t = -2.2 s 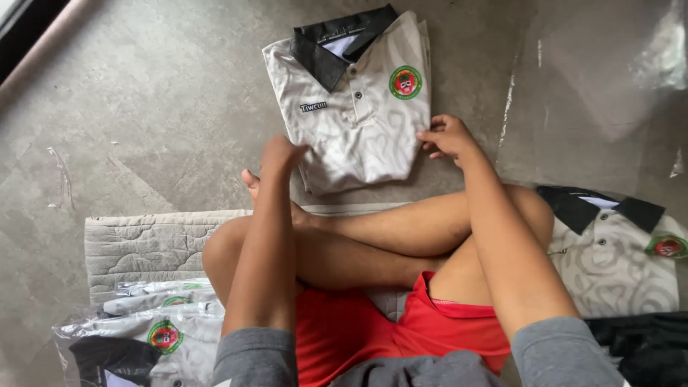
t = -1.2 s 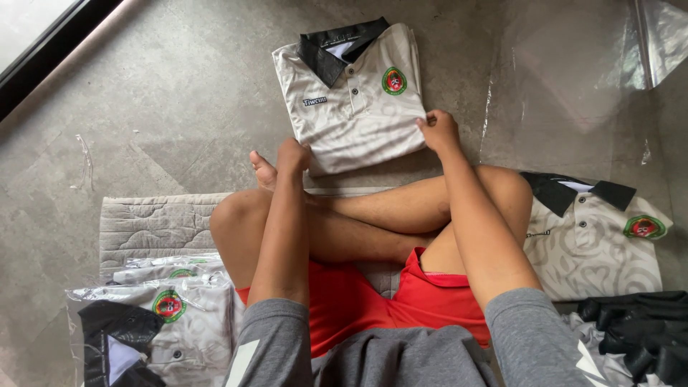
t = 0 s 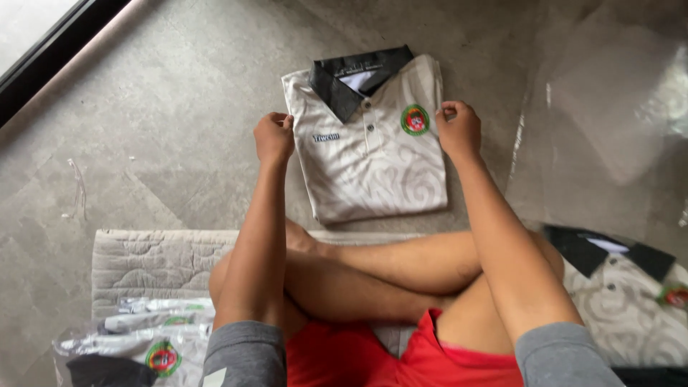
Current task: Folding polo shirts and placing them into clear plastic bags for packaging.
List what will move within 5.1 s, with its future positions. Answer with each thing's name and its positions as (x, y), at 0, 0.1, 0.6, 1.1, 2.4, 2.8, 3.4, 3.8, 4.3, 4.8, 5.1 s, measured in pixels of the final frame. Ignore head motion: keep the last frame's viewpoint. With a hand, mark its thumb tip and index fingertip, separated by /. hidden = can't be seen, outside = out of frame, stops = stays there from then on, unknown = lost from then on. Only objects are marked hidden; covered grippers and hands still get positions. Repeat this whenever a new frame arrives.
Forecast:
white polo shirt with black collar: (369, 140) (371, 141) (367, 99) (370, 113) (368, 120) (362, 120) (368, 130) (367, 136) (362, 134) (358, 135) (367, 135)
left hand: (289, 118)/(282, 121) (293, 105)/(284, 108) (281, 41)/(279, 59) (284, 97)/(270, 99) (305, 175)/(305, 176) (329, 163)/(312, 155) (323, 170)/(307, 160) (383, 151)/(378, 133) (429, 126)/(396, 118) (397, 113)/(390, 121) (405, 106)/(393, 108)
right hand: (441, 112)/(444, 108) (437, 96)/(444, 89) (432, 22)/(441, 16) (434, 92)/(446, 66) (442, 155)/(448, 157) (416, 161)/(430, 151) (424, 154)/(441, 147) (415, 151)/(431, 138) (403, 141)/(415, 126) (417, 136)/(412, 136) (426, 127)/(424, 134)

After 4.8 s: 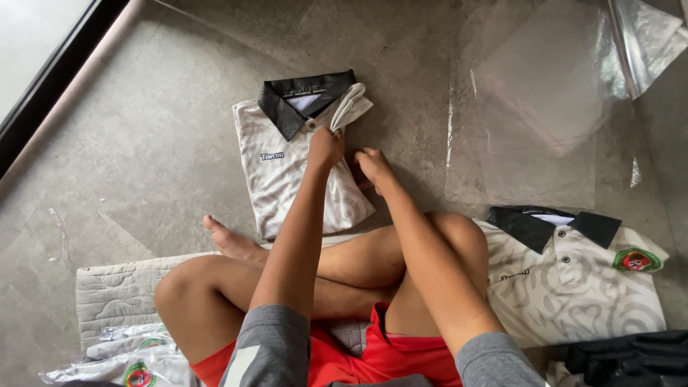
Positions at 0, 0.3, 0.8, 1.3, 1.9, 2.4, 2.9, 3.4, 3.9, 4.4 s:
white polo shirt with black collar: (303, 158) (311, 158) (310, 150) (324, 139) stops
clear plastic bag: (521, 120) (521, 120) (521, 120) (521, 120) (521, 120) (553, 96) (559, 92) (543, 107) (554, 93) (327, 115)
left hand: (339, 132)/(337, 139) (339, 125)/(333, 128) (270, 171)/(253, 150) (278, 175)/(265, 177) (279, 190)/(264, 158) (510, 150)/(503, 145) (494, 152)/(491, 151) (480, 156)/(471, 159) (478, 144)/(477, 145) (276, 159)/(274, 157)
right hand: (353, 154)/(355, 152) (362, 143)/(368, 148) (346, 166)/(352, 135) (379, 164)/(398, 147) (409, 168)/(412, 157) (517, 164)/(533, 150) (526, 156)/(538, 146) (588, 168)/(617, 159) (526, 179)/(539, 166) (365, 186)/(376, 154)

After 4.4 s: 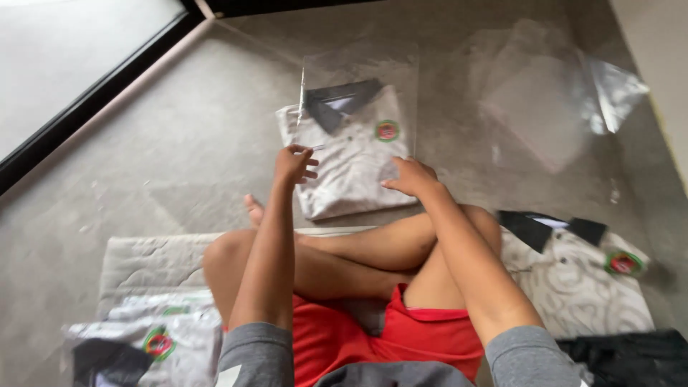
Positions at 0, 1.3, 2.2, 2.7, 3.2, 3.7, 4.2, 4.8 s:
white polo shirt with black collar: (349, 151) (351, 141) (396, 128) (394, 134) stops
clear plastic bag: (358, 118) (283, 132) (241, 114) (247, 123) (249, 120) (228, 121) (296, 84) (346, 110)
left hand: (309, 151)/(305, 152) (304, 174)/(284, 162) (295, 167)/(288, 164) (314, 177)/(296, 164) (296, 178)/(292, 172) (287, 149)/(291, 138) (299, 149)/(304, 139) (335, 189)/(343, 188)
right hand: (383, 182)/(393, 159) (370, 164)/(367, 147) (385, 162)/(405, 147) (374, 178)/(381, 154) (379, 181)/(381, 158) (381, 161)/(385, 151) (386, 144)/(365, 164) (402, 145)/(407, 148)

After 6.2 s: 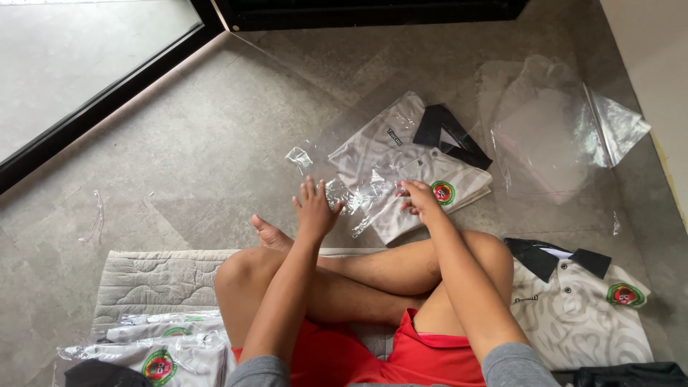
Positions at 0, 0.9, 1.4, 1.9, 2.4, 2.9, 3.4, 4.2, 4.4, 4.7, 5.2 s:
white polo shirt with black collar: (411, 166) (410, 163) (416, 164) (424, 169) (424, 169) (424, 169) (414, 171) (408, 165) (408, 163) (410, 179) (417, 192)
clear plastic bag: (360, 156) (300, 169) (292, 169) (279, 185) (281, 198) (278, 197) (272, 204) stops
left hand: (343, 204)/(321, 183) (318, 211)/(301, 192) (319, 192)/(295, 183) (307, 200)/(282, 189) (326, 209)/(301, 192) (355, 215)/(347, 207) (360, 208)/(351, 224) (373, 220)/(366, 232) (378, 208)/(368, 221) (371, 198)/(373, 208) (364, 196)/(367, 207)
right hand: (402, 180)/(402, 183) (389, 200)/(398, 177) (388, 201)/(403, 173) (387, 209)/(399, 178) (387, 217)/(398, 184) (382, 212)/(398, 185) (375, 162)/(364, 150) (375, 137)/(369, 136) (382, 137)/(375, 134) (394, 191)/(386, 183) (390, 210)/(388, 194)

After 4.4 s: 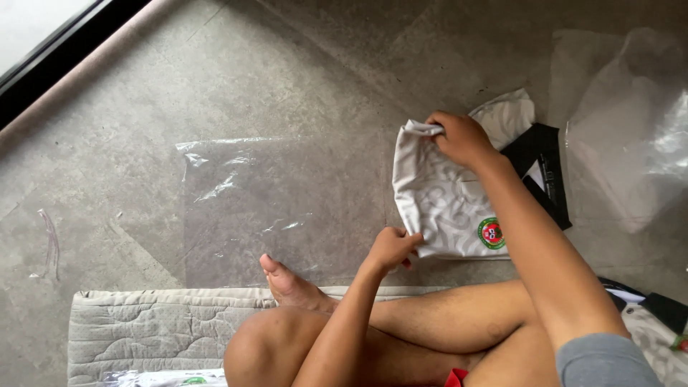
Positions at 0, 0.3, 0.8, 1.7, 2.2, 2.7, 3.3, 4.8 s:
white polo shirt with black collar: (473, 183) (476, 211) (476, 220) (493, 234) (491, 231) (461, 206) (444, 205) (428, 193)
clear plastic bag: (285, 213) (285, 213) (285, 213) (294, 221) (327, 224) (318, 201) (316, 192) (300, 184)
left hand: (426, 238)/(411, 253) (419, 229)/(419, 239) (414, 231)/(414, 241) (390, 253)/(384, 250) (413, 261)/(414, 254) (424, 249)/(420, 243) (420, 237)/(417, 227) (423, 225)/(415, 220)
right hand: (438, 137)/(428, 129) (449, 220)/(440, 209) (436, 235)/(436, 215) (445, 241)/(442, 224) (435, 240)/(432, 227) (419, 213)/(417, 211) (416, 220)/(416, 205) (393, 176)/(395, 153)

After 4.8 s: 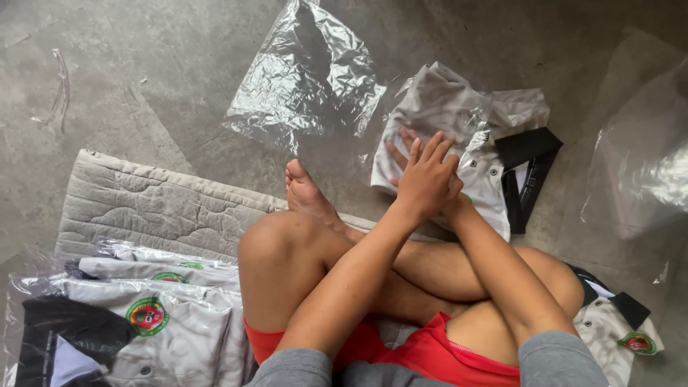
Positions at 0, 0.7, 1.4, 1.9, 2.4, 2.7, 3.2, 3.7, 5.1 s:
white polo shirt with black collar: (462, 151) (464, 149) (461, 142) (461, 139) (456, 133) (455, 133) (450, 124) (436, 113) (416, 133)
clear plastic bag: (349, 97) (362, 103) (408, 82) (413, 85) (412, 82) (415, 80) (410, 74) (402, 65) (411, 71)
left hand: (455, 175)/(448, 168) (462, 179)/(458, 139) (402, 139)/(376, 120) (389, 135)/(374, 133) (388, 135)/(375, 134) (390, 135)/(377, 132) (388, 135)/(376, 132) (402, 162)/(379, 165) (356, 160)/(344, 159)
right hand: (434, 124)/(448, 99) (422, 142)/(417, 120) (418, 121)/(438, 88) (411, 149)/(419, 106) (415, 141)/(429, 97) (439, 134)/(460, 96) (427, 119)/(451, 81) (488, 135)/(518, 107) (483, 171)/(505, 160)

